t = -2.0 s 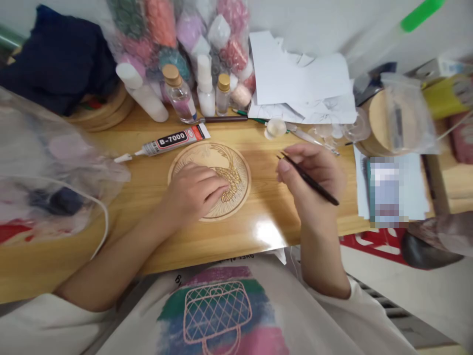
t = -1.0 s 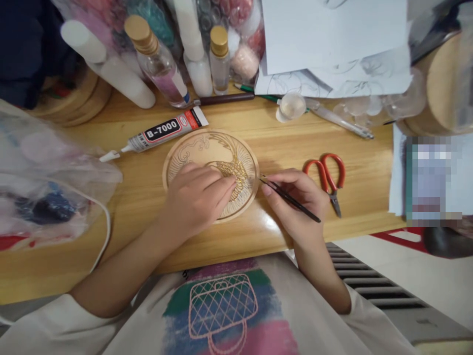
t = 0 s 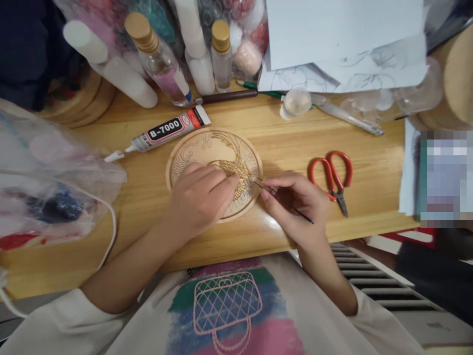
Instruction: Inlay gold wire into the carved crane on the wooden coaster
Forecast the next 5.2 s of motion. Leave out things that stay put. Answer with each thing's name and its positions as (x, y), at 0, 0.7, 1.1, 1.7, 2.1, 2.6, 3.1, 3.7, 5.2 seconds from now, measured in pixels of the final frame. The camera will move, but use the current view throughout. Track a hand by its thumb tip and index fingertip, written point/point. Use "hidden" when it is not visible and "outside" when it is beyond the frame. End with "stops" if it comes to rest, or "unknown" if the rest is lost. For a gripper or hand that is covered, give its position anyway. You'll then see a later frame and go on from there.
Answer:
black tweezers: (285, 201) (286, 201) (286, 200) (287, 201) (287, 201) (296, 199) (297, 211) (296, 215) (283, 204)
thin gold wire: (241, 177) (241, 178) (241, 178) (242, 178) (239, 180) (241, 177) (250, 193) (247, 197) (240, 188)
left hand: (234, 183)/(238, 183) (234, 184)/(239, 183) (232, 184)/(237, 182) (231, 186)/(238, 182) (233, 183)/(234, 185) (230, 183)/(240, 181) (232, 199)/(245, 193) (236, 199)/(244, 204) (235, 187)/(232, 195)
right hand: (262, 194)/(263, 188) (263, 194)/(264, 189) (263, 194)/(264, 188) (264, 194)/(264, 188) (263, 193)/(265, 189) (273, 188)/(267, 184) (258, 201)/(258, 203) (250, 201)/(254, 205) (261, 194)/(256, 191)

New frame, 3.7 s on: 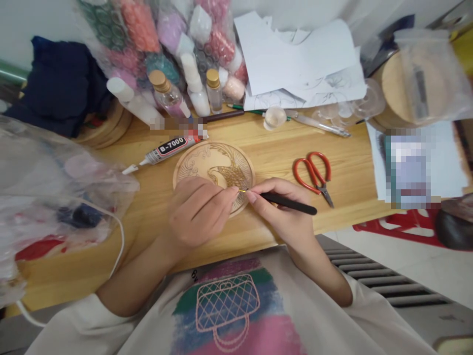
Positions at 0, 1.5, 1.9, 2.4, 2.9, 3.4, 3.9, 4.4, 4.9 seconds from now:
black tweezers: (282, 202) (273, 197) (274, 197) (275, 197) (272, 198) (277, 193) (284, 197) (283, 211) (281, 199)
thin gold wire: (242, 191) (236, 188) (236, 183) (238, 184) (234, 179) (242, 191) (247, 202) (247, 220) (245, 202)
left hand: (233, 194)/(240, 197) (232, 187)/(230, 195) (232, 183)/(230, 193) (234, 186)/(228, 197) (224, 178)/(223, 186) (236, 192)/(239, 197) (239, 208)/(245, 203) (242, 213)/(246, 226) (240, 198)/(242, 205)
right hand: (245, 195)/(248, 198) (255, 191)/(250, 189) (258, 191)/(252, 188) (258, 192)/(252, 188) (252, 194)/(248, 189) (245, 193)/(245, 196) (248, 201)/(253, 206) (244, 224)/(250, 226) (250, 201)/(250, 206)

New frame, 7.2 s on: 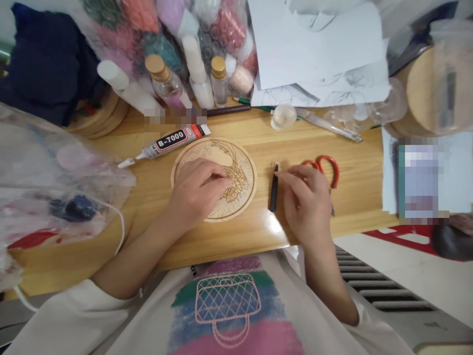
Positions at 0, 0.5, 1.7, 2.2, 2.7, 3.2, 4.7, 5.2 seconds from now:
red-handled scissors: (324, 173) (318, 174) (319, 177) (400, 189) (291, 193) (272, 189) hidden hidden
thin gold wire: (234, 181) (234, 182) (234, 181) (234, 181) (236, 181) (236, 182) (246, 182) (273, 195)
left hand: (228, 181)/(230, 187) (228, 181)/(231, 187) (228, 181)/(231, 187) (230, 181)/(231, 186) (230, 181)/(230, 185) (231, 181)/(231, 187) (254, 191)/(258, 187) (288, 191)/(324, 193)
right hand: (292, 183)/(279, 172) (301, 176)/(312, 161) (315, 178)/(320, 173) (418, 168)/(390, 179) (312, 204)/(298, 190) (280, 197)/(276, 183) unknown

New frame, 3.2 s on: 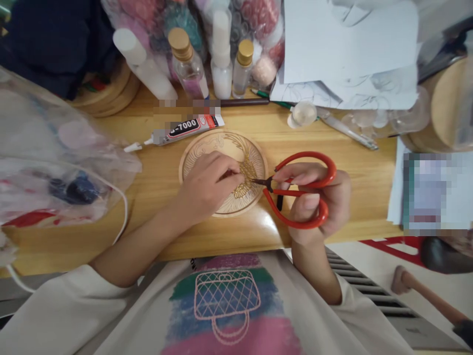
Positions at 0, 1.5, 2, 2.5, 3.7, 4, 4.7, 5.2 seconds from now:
red-handled scissors: (297, 190) hidden hidden hidden (355, 174) (342, 181) stops
thin gold wire: (246, 178) (266, 180) (312, 197) (305, 171) (224, 180) (231, 182) (212, 205) (211, 206)
left hand: (241, 177)/(240, 183) (274, 190)/(278, 186) unknown

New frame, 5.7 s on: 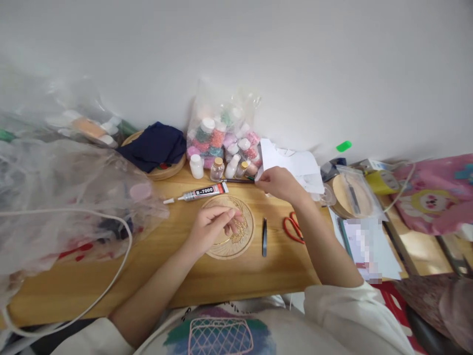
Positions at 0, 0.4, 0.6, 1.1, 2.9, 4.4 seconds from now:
B-7000 glue tube: (205, 191) (205, 191) (205, 191) (205, 191) (205, 191) (190, 195)
thin gold wire: (225, 240) (250, 226) (256, 236) (275, 253) (283, 267) hidden
left hand: (240, 212)/(242, 217) (246, 228)/(253, 245) (254, 241)/(265, 256) (271, 258)/(282, 266) unknown
right hand: (257, 187)/(258, 194) (253, 228)/(250, 229) (261, 241)/(259, 238) (275, 256)/(278, 256) (279, 276)/(284, 264) (194, 192)/(193, 195)

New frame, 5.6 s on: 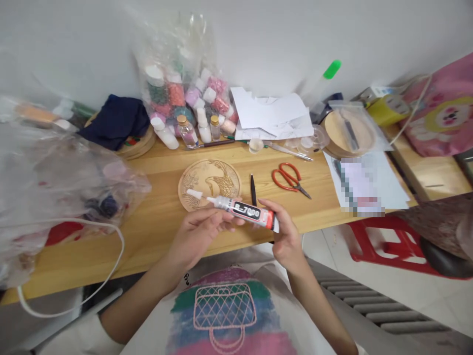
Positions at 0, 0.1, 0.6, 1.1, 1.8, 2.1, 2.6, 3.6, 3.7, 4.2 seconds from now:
B-7000 glue tube: (246, 211) (254, 204) (276, 210) (279, 183) (256, 182) (253, 180) (250, 180) stops
white glue cap: (194, 193) (204, 187) (232, 219) (194, 182) (175, 170) stops
left hand: (224, 215)/(232, 217) (233, 210)/(242, 212) (237, 237)/(249, 242) (205, 193)/(213, 197) (191, 174)/(197, 173) stops
right hand: (275, 248)/(261, 203) (281, 228)/(279, 195) (290, 205)/(273, 213) (305, 177)/(286, 185) (261, 181)/(259, 187) (259, 179)/(255, 186) (257, 182)/(253, 188) stops

